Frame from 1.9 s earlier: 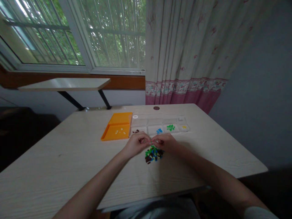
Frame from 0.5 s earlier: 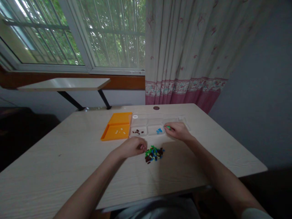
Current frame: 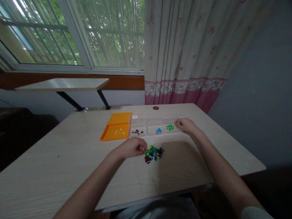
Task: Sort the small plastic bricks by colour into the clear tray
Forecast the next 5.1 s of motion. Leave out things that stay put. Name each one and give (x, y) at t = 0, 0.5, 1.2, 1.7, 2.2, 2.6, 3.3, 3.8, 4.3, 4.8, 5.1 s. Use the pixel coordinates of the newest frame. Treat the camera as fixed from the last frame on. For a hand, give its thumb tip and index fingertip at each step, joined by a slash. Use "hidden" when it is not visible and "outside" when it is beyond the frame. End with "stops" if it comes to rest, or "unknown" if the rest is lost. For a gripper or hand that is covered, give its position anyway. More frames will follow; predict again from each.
small green brick: hidden hidden (150, 145) (151, 142) (158, 130) (168, 124) hidden hidden hidden hidden hidden
small green brick: hidden hidden hidden hidden hidden hidden (150, 141) (151, 140) (160, 128) (168, 123) hidden
left hand: (143, 152)/(145, 152) (143, 148)/(145, 149) (149, 146)/(148, 147) (150, 144)/(147, 146) (145, 154)/(143, 155) (143, 151)/(144, 153) (149, 140)/(148, 143) (150, 139)/(149, 142) (145, 152)/(147, 152) (142, 149)/(144, 151) (144, 147)/(144, 149)
right hand: (177, 124)/(175, 124) (162, 133)/(160, 133) (153, 145)/(152, 145) (154, 141)/(153, 141) (160, 132)/(158, 132) (169, 125)/(167, 124) (154, 141)/(152, 136) (152, 142)/(151, 140) (161, 130)/(159, 128) (170, 125)/(168, 123) (172, 125)/(170, 124)

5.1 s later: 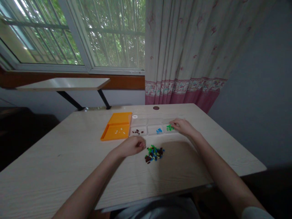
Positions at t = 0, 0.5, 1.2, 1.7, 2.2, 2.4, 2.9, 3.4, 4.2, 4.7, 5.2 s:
small green brick: hidden (150, 140) (157, 131) (167, 128) hidden hidden hidden hidden hidden hidden hidden
small brown brick: hidden hidden hidden hidden hidden hidden (151, 139) (151, 139) (139, 129) (135, 130) hidden
small brown brick: hidden hidden hidden hidden hidden hidden hidden hidden hidden (160, 149) (156, 140)
left hand: (144, 147)/(144, 149) (150, 140)/(149, 144) (146, 148)/(147, 149) (146, 147)/(147, 150) (149, 141)/(149, 143) (149, 142)/(149, 143) (150, 141)/(150, 141) (150, 141)/(150, 141) (138, 130)/(138, 130) (133, 130)/(133, 130) (148, 141)/(151, 142)
right hand: (173, 125)/(170, 124) (153, 142)/(150, 140) (160, 132)/(158, 132) (169, 127)/(167, 127) (154, 141)/(153, 140) (153, 144)/(153, 143) (155, 141)/(153, 141) (154, 142)/(154, 141) (164, 148)/(161, 148) (164, 147)/(161, 148) (157, 140)/(156, 140)

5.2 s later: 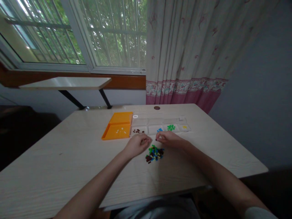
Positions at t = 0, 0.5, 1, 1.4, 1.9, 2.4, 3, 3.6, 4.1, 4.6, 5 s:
small brown brick: (156, 140) (154, 140) (152, 138) (149, 133) (144, 129) (135, 129) hidden hidden hidden hidden hidden
small green brick: hidden hidden hidden hidden hidden hidden (153, 143) (152, 139) (158, 131) (169, 125) hidden
left hand: (149, 141)/(152, 142) (154, 142)/(153, 142) (153, 141)/(153, 140) (148, 136)/(149, 134) (143, 131)/(144, 129) (133, 129)/(133, 128) (150, 142)/(152, 143) (152, 140)/(152, 141) (149, 149)/(149, 149) stops
right hand: (158, 140)/(157, 140) (156, 141)/(155, 140) (155, 140)/(154, 140) (157, 142)/(153, 142) (157, 144)/(154, 143) (158, 143)/(155, 142) (155, 142)/(154, 141) (154, 141)/(153, 139) (160, 132)/(159, 132) (168, 126)/(166, 126) (175, 124)/(174, 124)

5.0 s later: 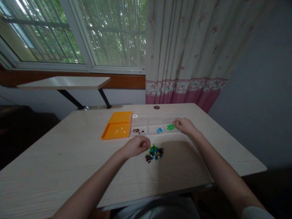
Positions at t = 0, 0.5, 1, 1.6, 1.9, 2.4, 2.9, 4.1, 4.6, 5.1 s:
small green brick: (150, 147) (152, 140) (152, 139) (159, 129) (161, 128) hidden hidden hidden hidden hidden
small cream-white brick: hidden hidden hidden hidden hidden (150, 144) (151, 141) (162, 128) stops
left hand: (147, 147)/(149, 148) (150, 140)/(151, 141) (150, 141)/(151, 141) (148, 147)/(151, 148) (147, 146)/(149, 147) (148, 145)/(148, 146) (149, 141)/(150, 142) (149, 145)/(153, 146) (149, 145)/(150, 147) (149, 146)/(150, 147)
right hand: (175, 124)/(173, 124) (154, 142)/(153, 141) (152, 141)/(152, 140) (161, 130)/(160, 129) (164, 129)/(161, 127) (178, 125)/(176, 124) (159, 137)/(157, 137) (163, 129)/(161, 129) (164, 128)/(163, 127) (165, 128)/(162, 127)

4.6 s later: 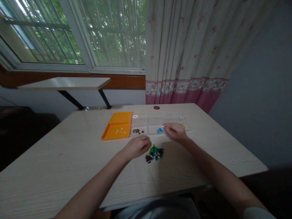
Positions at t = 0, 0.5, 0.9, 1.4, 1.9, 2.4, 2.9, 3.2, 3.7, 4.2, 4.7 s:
small cream-white brick: (163, 127) (163, 126) (154, 138) (142, 131) (122, 128) hidden hidden hidden hidden hidden hidden
small white brick: hidden hidden hidden hidden hidden hidden hidden (152, 139) (152, 139) (148, 134) (147, 135)
left hand: (149, 146)/(150, 147) (149, 146)/(150, 148) (152, 141)/(153, 137) (141, 132)/(141, 132) (122, 129)/(120, 129) (122, 130)/(123, 128) (145, 139)/(149, 139) (150, 141)/(151, 141) (152, 142)/(152, 142) (147, 136)/(148, 136) (145, 136)/(146, 135)
right hand: (164, 128)/(163, 127) (165, 128)/(162, 127) (156, 139)/(154, 138) (154, 143)/(151, 143) (155, 144)/(152, 144) (163, 142)/(159, 142) (160, 142)/(159, 142) (153, 141)/(153, 141) (153, 142)/(152, 141) (158, 142)/(153, 144) (158, 143)/(157, 142)

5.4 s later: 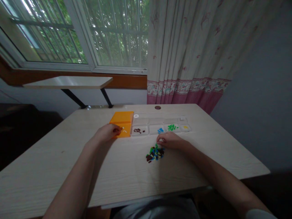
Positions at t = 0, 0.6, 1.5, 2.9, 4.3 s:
small green brick: hidden (154, 143) (159, 131) hidden hidden
small green brick: hidden hidden hidden (152, 138) (168, 123)
left hand: (119, 132)/(120, 132) (152, 143)/(152, 143) (151, 151)/(152, 151) (152, 138)/(151, 138) (148, 149)/(148, 151)
right hand: (159, 143)/(158, 142) (155, 143)/(154, 141) (160, 132)/(159, 131) (154, 140)/(154, 138) (171, 125)/(169, 124)

